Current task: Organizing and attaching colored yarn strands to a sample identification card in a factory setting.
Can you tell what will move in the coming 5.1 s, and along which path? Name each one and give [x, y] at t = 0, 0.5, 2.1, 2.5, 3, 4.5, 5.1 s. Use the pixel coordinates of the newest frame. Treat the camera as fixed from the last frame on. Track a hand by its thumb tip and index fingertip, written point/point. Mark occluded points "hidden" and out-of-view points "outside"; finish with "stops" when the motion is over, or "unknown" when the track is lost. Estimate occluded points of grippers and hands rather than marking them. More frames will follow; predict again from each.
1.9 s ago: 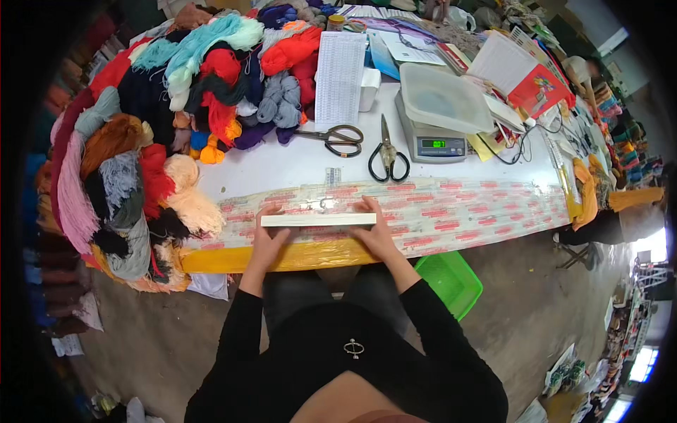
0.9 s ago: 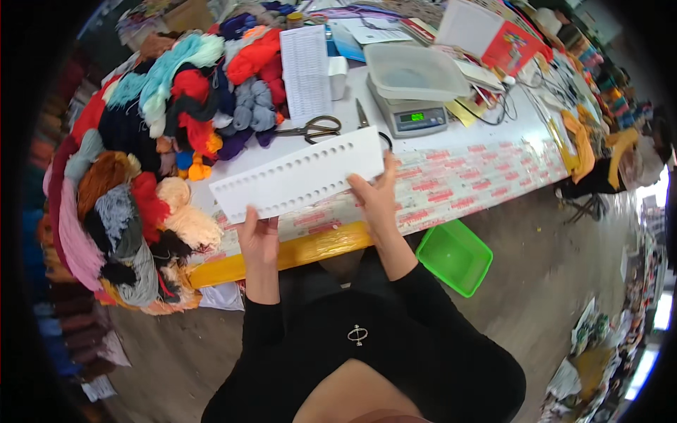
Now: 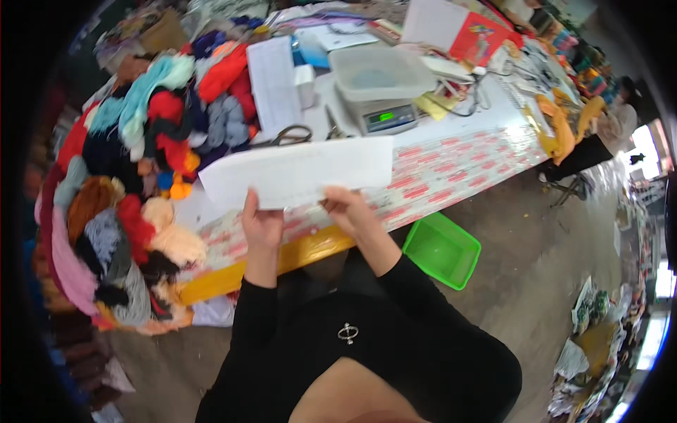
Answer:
stack of white and purple punched thread cards: [298, 171] [281, 178] [253, 187] [264, 206] [267, 210] [253, 229] [262, 225]
orange pen: hidden hidden hidden hidden hidden [286, 257] [365, 215]
left hand: [247, 194]/[251, 178] [265, 198]/[260, 188] [231, 201]/[232, 196] [265, 210]/[263, 208] [267, 215]/[260, 213] [256, 235]/[249, 230] [310, 239]/[310, 228]
right hand: [322, 193]/[321, 174] [313, 196]/[310, 184] [373, 192]/[368, 188] [456, 111]/[451, 112] [458, 97]/[462, 104] [273, 243]/[266, 235] [329, 209]/[327, 199]

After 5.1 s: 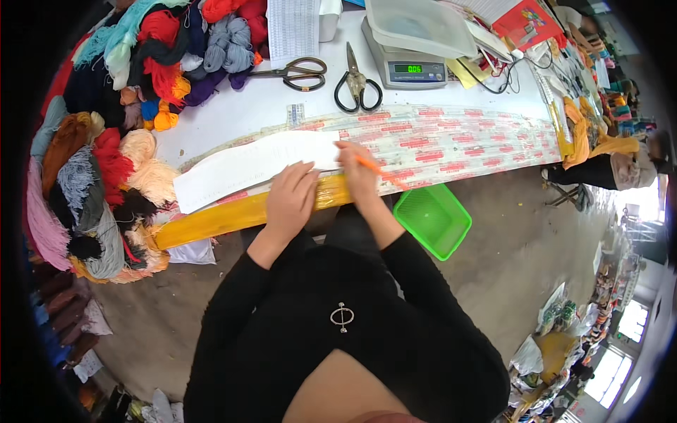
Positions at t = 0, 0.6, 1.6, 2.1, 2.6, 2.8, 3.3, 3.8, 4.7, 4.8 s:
left hand: [310, 186]/[312, 173] [329, 187]/[333, 167] stops
right hand: [337, 155]/[336, 143] [347, 157]/[349, 152] [346, 160]/[348, 157] [344, 161]/[347, 158] [343, 161]/[345, 158] stops

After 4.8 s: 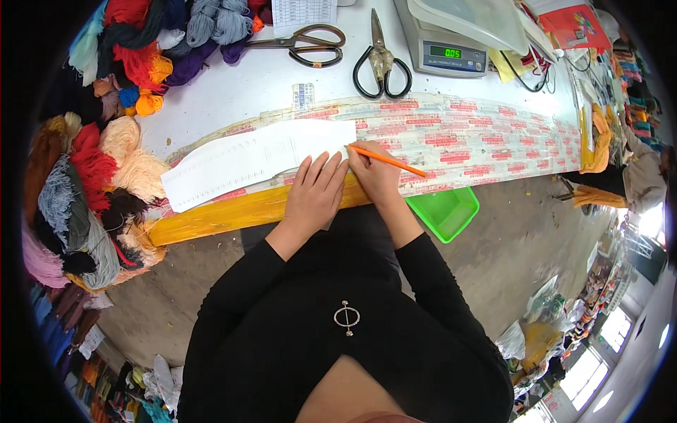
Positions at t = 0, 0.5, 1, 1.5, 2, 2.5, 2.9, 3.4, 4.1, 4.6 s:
orange pen: [386, 161] [384, 161] [383, 158] [383, 156] [380, 157] [378, 158] [376, 159] [376, 156] [370, 156] [369, 158]
right hand: [351, 150]/[355, 147] [349, 150]/[353, 147] [346, 150]/[349, 145] [345, 151]/[349, 147] [344, 151]/[347, 147] [342, 151]/[344, 147] [340, 150]/[344, 146] [339, 148]/[342, 143] [337, 149]/[340, 144] [333, 149]/[338, 144]

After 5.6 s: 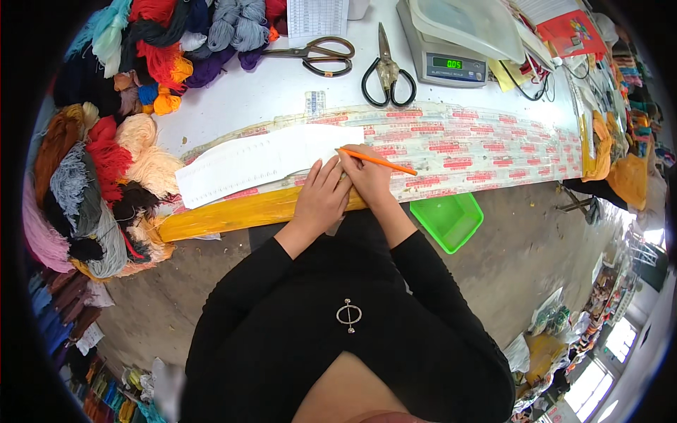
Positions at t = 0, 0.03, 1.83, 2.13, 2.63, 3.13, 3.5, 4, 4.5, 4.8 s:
orange pen: [377, 161] [379, 161] [368, 158] [370, 157] [368, 157] [532, 113] [540, 86] hidden hidden hidden
left hand: [346, 189]/[350, 172] [346, 189]/[350, 172] [327, 188]/[330, 166] [328, 188]/[330, 166] [328, 188]/[331, 166] [324, 189]/[329, 168] [323, 187]/[328, 166] [326, 190]/[329, 168] [323, 191]/[329, 169] [292, 185]/[289, 161]
right hand: [343, 154]/[346, 150] [343, 154]/[346, 150] [336, 153]/[339, 149] [335, 154]/[339, 151] [335, 153]/[338, 149] [503, 101]/[498, 100] [533, 92]/[534, 99] [537, 74]/[540, 81] [449, 118]/[444, 113] [361, 139]/[354, 134]

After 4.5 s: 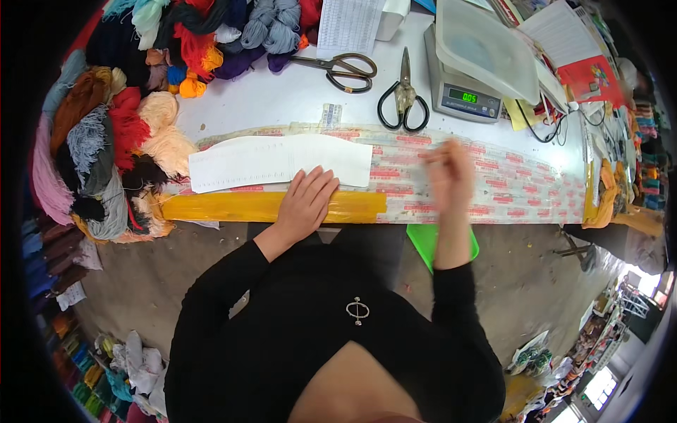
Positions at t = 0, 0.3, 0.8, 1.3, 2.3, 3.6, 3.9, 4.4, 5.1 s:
stack of white and purple punched thread cards: [280, 160] [275, 158] [272, 158] [251, 158] [194, 147] [169, 205] [204, 172] [195, 163] [224, 157]
thin stack of white and purple punched thread cards: hidden hidden hidden [320, 165] [310, 137] [341, 141] stops
left hand: [326, 200]/[335, 180] [297, 189]/[299, 165] [294, 185]/[286, 157] [263, 172]/[261, 150] [191, 166]/[197, 167] [163, 203]/[163, 180] [212, 186]/[219, 175] [205, 180]/[218, 161] [212, 174]/[206, 172]
right hand: [457, 149]/[452, 144] [370, 157]/[364, 151] [365, 155]/[358, 146] [401, 163]/[397, 152] [343, 171]/[363, 148] [210, 203]/[209, 180] [234, 185]/[234, 164] [249, 214]/[249, 191] [437, 169]/[435, 172]

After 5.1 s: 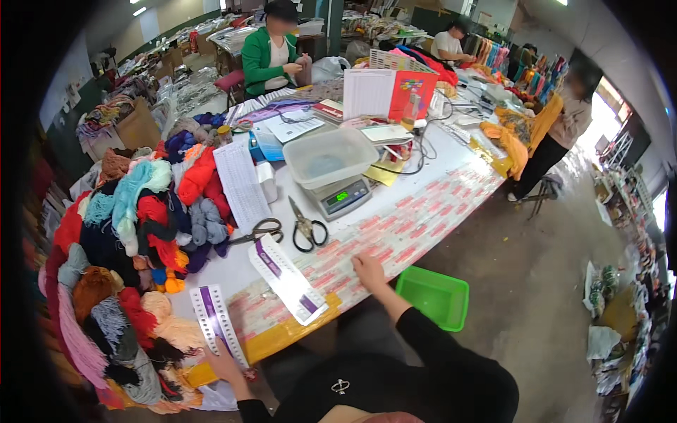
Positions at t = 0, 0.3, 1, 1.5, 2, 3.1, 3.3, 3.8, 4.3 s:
stack of white and purple punched thread cards: [217, 326] [214, 321] [241, 342] [232, 319] [218, 319] [201, 418] outside hidden hidden
left hand: [214, 338]/[209, 342] [213, 339]/[206, 341] [225, 358]/[231, 362] [212, 334]/[222, 343] [210, 330]/[207, 317] [189, 422]/[189, 407] outside/[152, 421] unknown
right hand: [350, 251]/[353, 254] [347, 259]/[350, 257] [357, 272]/[360, 270] [272, 296]/[275, 304] [219, 323]/[218, 318] [196, 421]/[200, 411] outside unknown

